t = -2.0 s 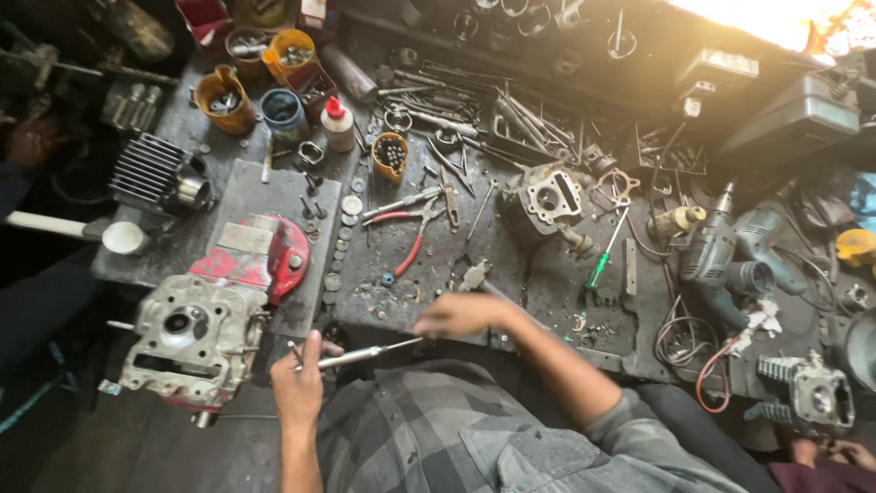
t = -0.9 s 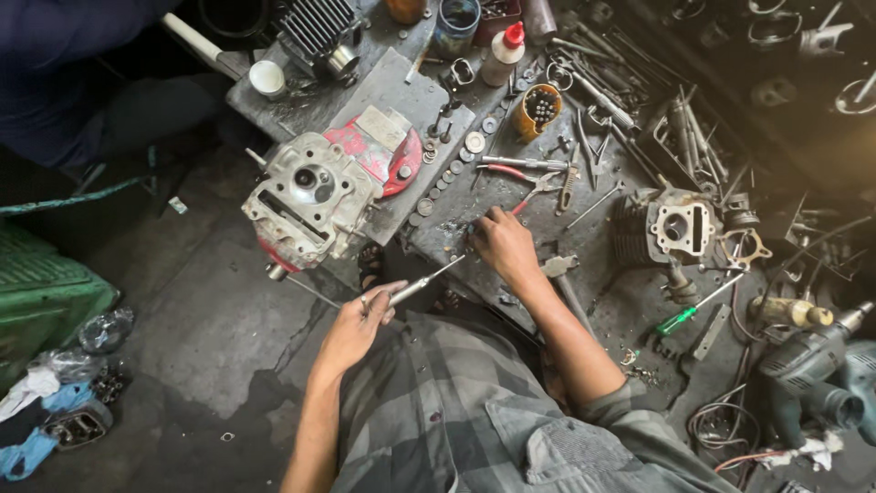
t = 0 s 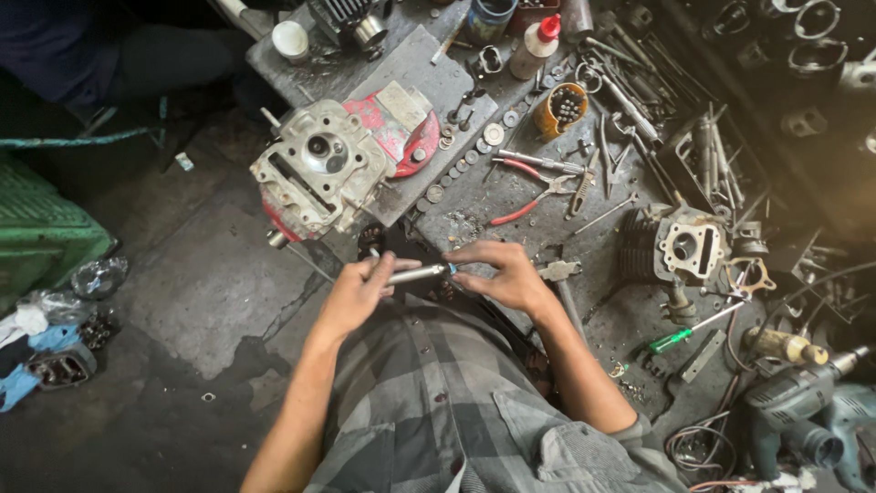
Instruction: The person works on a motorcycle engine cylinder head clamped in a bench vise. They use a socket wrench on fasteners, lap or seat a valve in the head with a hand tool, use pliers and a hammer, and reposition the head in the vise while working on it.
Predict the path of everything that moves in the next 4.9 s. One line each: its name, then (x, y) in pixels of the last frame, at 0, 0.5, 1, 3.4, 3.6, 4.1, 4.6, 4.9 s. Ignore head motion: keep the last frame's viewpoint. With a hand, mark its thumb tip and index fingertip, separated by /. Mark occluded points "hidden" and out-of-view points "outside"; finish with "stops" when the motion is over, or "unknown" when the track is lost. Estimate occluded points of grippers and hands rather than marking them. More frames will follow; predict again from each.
steel T-handle valve seat tool: (411, 275) (414, 283) (408, 286) hidden (414, 254) (468, 187) (413, 215) (388, 185)
small blue cutter head: (452, 270) (454, 277) (450, 283) hidden (452, 258) (422, 150) (358, 156) (342, 143)
left hand: (393, 258)/(414, 265) (389, 269)/(413, 278) (383, 265)/(408, 274) (418, 223)/(413, 212) (414, 222)/(403, 199) (343, 251)/(348, 241) (317, 170)/(315, 121) (328, 180)/(349, 140)
right hand: (459, 280)/(452, 261) (488, 237)/(463, 288) (471, 251)/(466, 296) (469, 235)/(474, 217) (441, 247)/(449, 211) (443, 206)/(442, 150) (417, 221)/(398, 167) (413, 229)/(375, 172)

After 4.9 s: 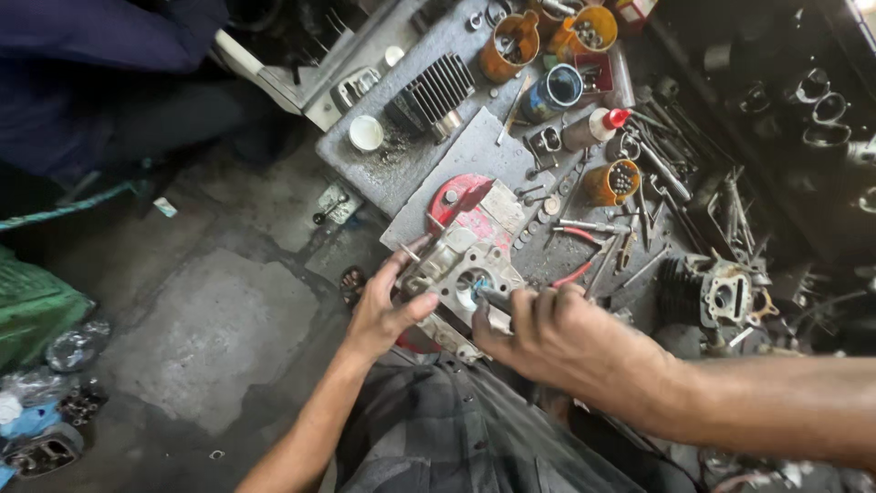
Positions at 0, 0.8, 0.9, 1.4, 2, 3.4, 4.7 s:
steel T-handle valve seat tool: (506, 310) (517, 305) (511, 303) (493, 321) (537, 315) (561, 329) (538, 321)
small blue cutter head: (480, 289) (467, 282) (463, 281) (458, 293) hidden (502, 300) (480, 294)
left hand: (430, 299)/(426, 241) (435, 303)/(402, 246) (426, 324)/(400, 276) (489, 369)/(477, 371) (534, 357)/(531, 249) (643, 244)/(627, 228) (615, 227)/(551, 257)
right hand: (539, 353)/(493, 299) (536, 272)/(507, 260) (576, 257)/(552, 216) (534, 313)/(495, 280) (534, 335)/(538, 318) (568, 326)/(537, 312) (585, 308)/(578, 258)

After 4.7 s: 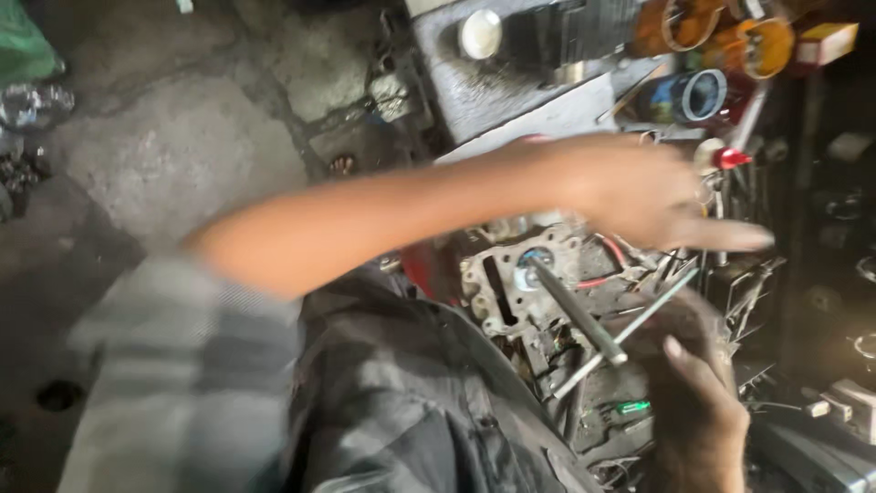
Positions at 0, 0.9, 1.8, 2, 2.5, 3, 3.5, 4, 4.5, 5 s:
steel T-handle valve seat tool: (580, 315) (597, 335) (571, 379) (599, 345) (576, 308) (567, 390) (596, 329) (564, 361) (586, 321) (552, 322)
small blue cutter head: (532, 262) (553, 288) (549, 291) (549, 291) (536, 257) (539, 268) (542, 277) (544, 284) (538, 264) (535, 261)
left hand: (731, 267)/(622, 260) (728, 292)/(697, 299) (538, 399)/(593, 301) (712, 312)/(730, 298) (576, 381)/(501, 370) (563, 373)/(615, 266) (680, 304)/(561, 281) (491, 408)/(532, 312) (765, 278)/(702, 261) (484, 396)/(480, 317)
right hand: (659, 331)/(664, 276) (603, 346)/(573, 322) (569, 377)/(578, 306) (574, 333)/(561, 315) (634, 359)/(649, 274) (586, 382)/(567, 347) (681, 339)/(689, 278) (591, 397)/(590, 328) (636, 344)/(600, 294) (586, 362)/(579, 291)

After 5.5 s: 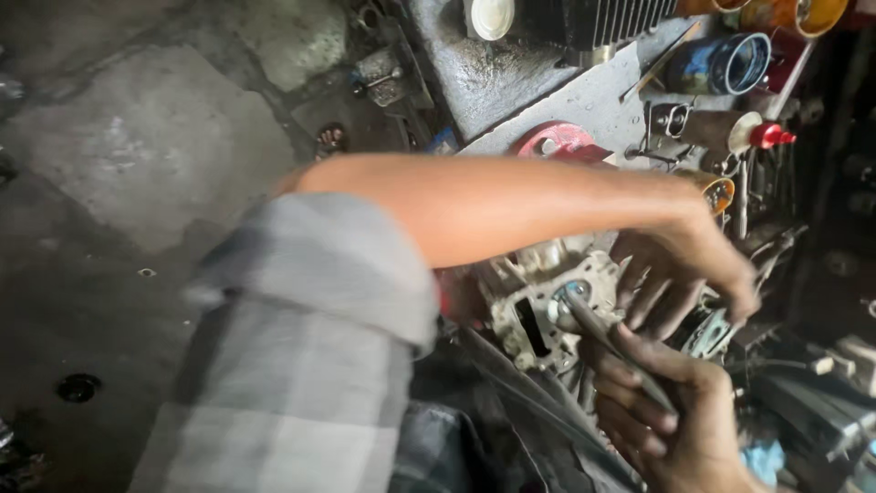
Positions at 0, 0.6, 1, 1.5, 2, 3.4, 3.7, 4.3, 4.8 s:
steel T-handle valve seat tool: (623, 353) (581, 336) (603, 334) (613, 416) (621, 347) (600, 359) (603, 375) (634, 355) (589, 357)
small blue cutter head: (571, 293) (555, 275) (566, 285) hidden hidden (567, 289) (568, 294) (564, 291) (560, 288)
left hand: (777, 317)/(686, 320) (545, 432)/(506, 404) (540, 444)/(517, 427) (609, 434)/(672, 347) (756, 338)/(619, 294) (561, 443)/(507, 398) (542, 475)/(594, 372) (718, 347)/(592, 314) (547, 458)/(554, 322)
right hand: (618, 361)/(586, 323) (618, 343)/(610, 299) (631, 375)/(600, 273) (632, 396)/(620, 352) (726, 375)/(747, 293) (611, 370)/(620, 310) (606, 405)/(606, 311) (743, 383)/(762, 307) (618, 392)/(604, 323)

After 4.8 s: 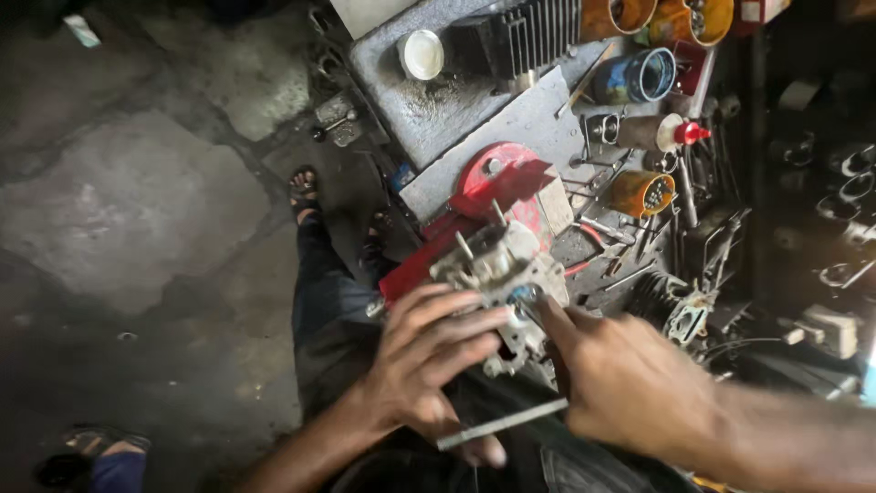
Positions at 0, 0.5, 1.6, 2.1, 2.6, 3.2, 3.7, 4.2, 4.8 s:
steel T-handle valve seat tool: (556, 356) (571, 334) (572, 334) (542, 341) (590, 349) (549, 342) (599, 351) (568, 336) (596, 353)
small blue cutter head: (521, 294) (515, 283) (518, 281) (514, 284) (537, 298) (520, 287) (552, 310) (520, 290) (551, 315)
left hand: (513, 451)/(504, 325) (725, 285)/(642, 259) (737, 287)/(675, 243) (503, 456)/(484, 365) (700, 311)/(681, 300) (498, 448)/(472, 393) (720, 289)/(725, 249) (545, 429)/(490, 427) (704, 307)/(719, 242)
right hand: (586, 385)/(565, 321) (638, 360)/(588, 309) (623, 363)/(570, 319) (561, 365)/(561, 288) (599, 371)/(566, 336) (556, 356)/(561, 285) (589, 362)/(580, 320) (625, 376)/(616, 308) (588, 385)/(564, 349)

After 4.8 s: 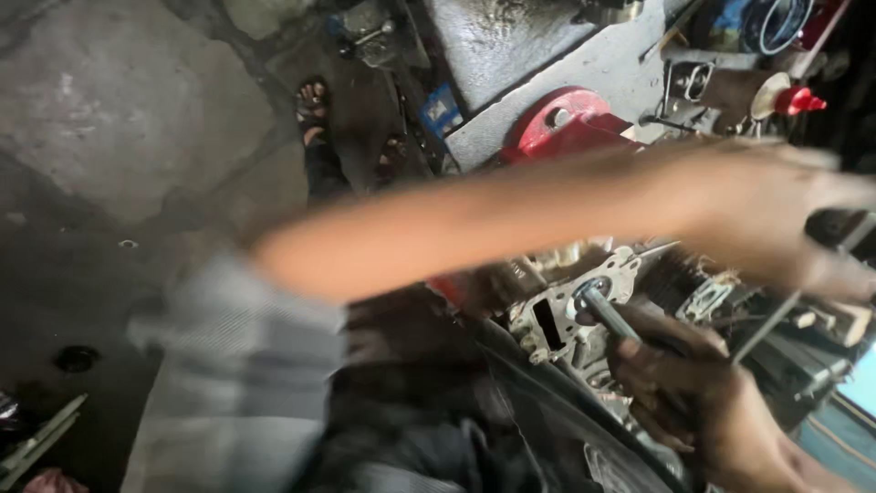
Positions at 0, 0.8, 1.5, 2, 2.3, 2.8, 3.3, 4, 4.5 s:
steel T-handle valve seat tool: (637, 342) (584, 333) (635, 327) (718, 333) (599, 246) (587, 251) (597, 255) stops
small blue cutter head: (590, 293) (572, 262) (684, 279) (756, 290) (620, 225) (614, 238) (629, 241) stops
left hand: (781, 320)/(811, 244) (527, 437)/(523, 380) (743, 301)/(692, 278) (344, 105)/(350, 89) (280, 195)/(285, 186) (293, 198)/(290, 177) (496, 323)/(524, 270) (469, 176)/(490, 151) (304, 279)/(292, 283)
right hand: (624, 376)/(602, 334) (627, 344)/(616, 271) (687, 343)/(596, 298) (705, 368)/(667, 345) (578, 257)/(571, 247) (568, 272)/(579, 262) (563, 274)/(577, 262) (519, 279)/(524, 267) (541, 272)/(538, 258)

